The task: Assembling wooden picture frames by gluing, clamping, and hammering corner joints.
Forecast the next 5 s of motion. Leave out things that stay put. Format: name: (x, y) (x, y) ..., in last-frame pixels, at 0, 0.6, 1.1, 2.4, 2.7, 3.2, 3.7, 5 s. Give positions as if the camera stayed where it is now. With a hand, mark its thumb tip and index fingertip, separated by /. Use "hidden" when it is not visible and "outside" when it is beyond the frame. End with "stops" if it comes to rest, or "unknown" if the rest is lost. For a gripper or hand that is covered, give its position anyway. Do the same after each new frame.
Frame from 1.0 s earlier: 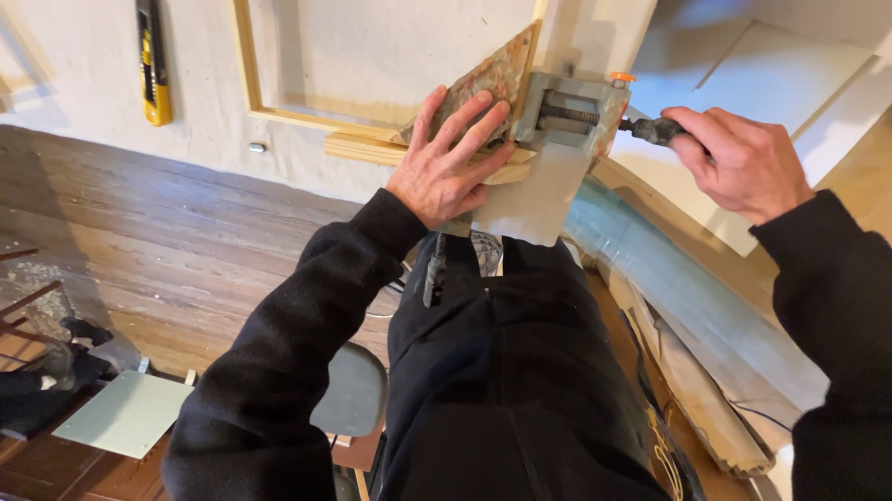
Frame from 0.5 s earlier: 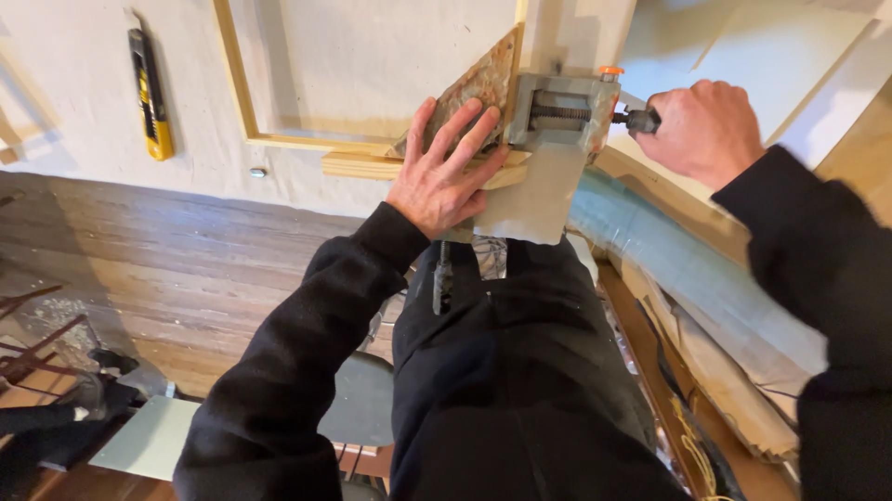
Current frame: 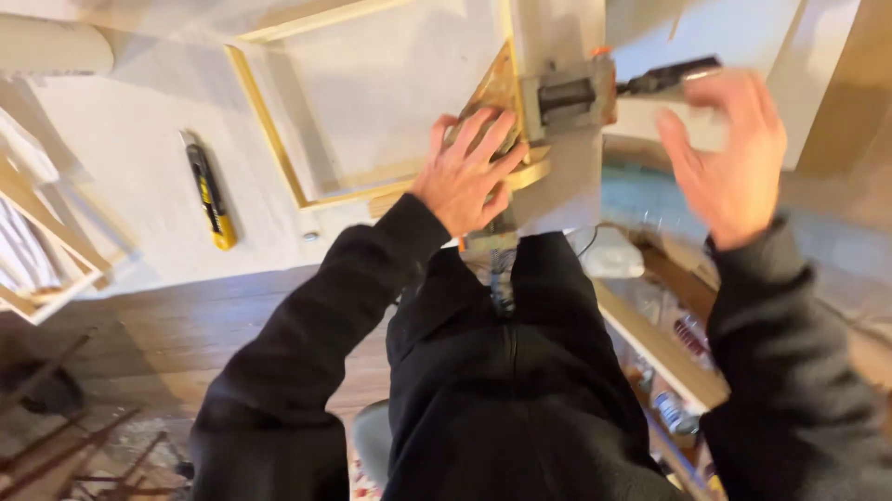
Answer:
short mitered wooden strip: (453, 186) (453, 186) (453, 186) (501, 191) (490, 191) (487, 189) (491, 189) (496, 189)
black clamp screw handle: (502, 291) (518, 285) (527, 290) hidden hidden hidden hidden (546, 290)
left hand: (500, 192)/(515, 149) (529, 175)/(543, 130) (531, 174)/(545, 131) (410, 180)/(422, 168) stops
right hand: (649, 138)/(669, 121) (518, 275)/(501, 295) (519, 287)/(511, 281) (542, 196)/(568, 166) (546, 190)/(555, 168) (543, 192)/(546, 172) (551, 192)/(555, 173) (571, 154)/(616, 147)

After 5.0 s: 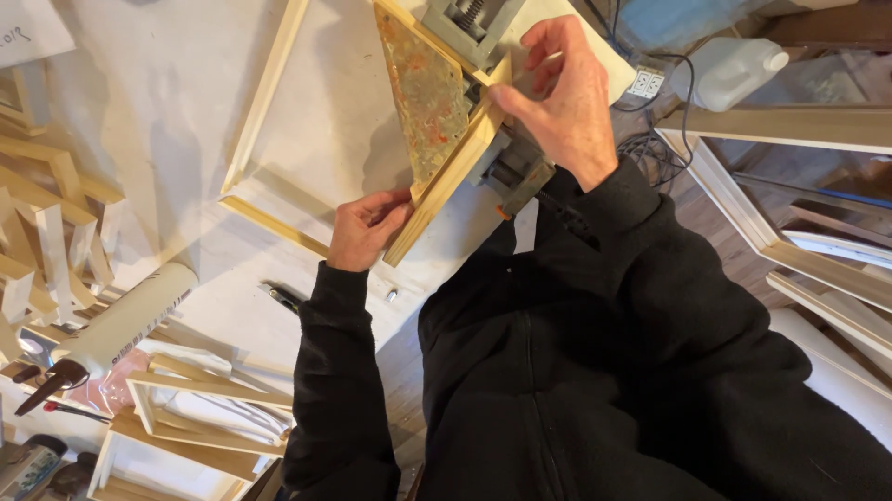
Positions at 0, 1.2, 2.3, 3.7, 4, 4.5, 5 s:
short mitered wooden strip: (449, 177) (442, 179) (441, 171) (468, 182) stops
black clamp screw handle: (576, 225) (579, 224) (576, 229) (576, 229) (577, 241) (626, 222) (614, 194)
left hand: (406, 208)/(410, 192) (400, 216)/(403, 198) (398, 210)/(403, 193) (399, 211)/(385, 199) (579, 252)/(571, 244) (620, 209)/(630, 225) (505, 284)/(491, 292)
right hand: (498, 90)/(531, 45) (580, 240)/(583, 207) (561, 159)/(582, 157) outside outside outside outside

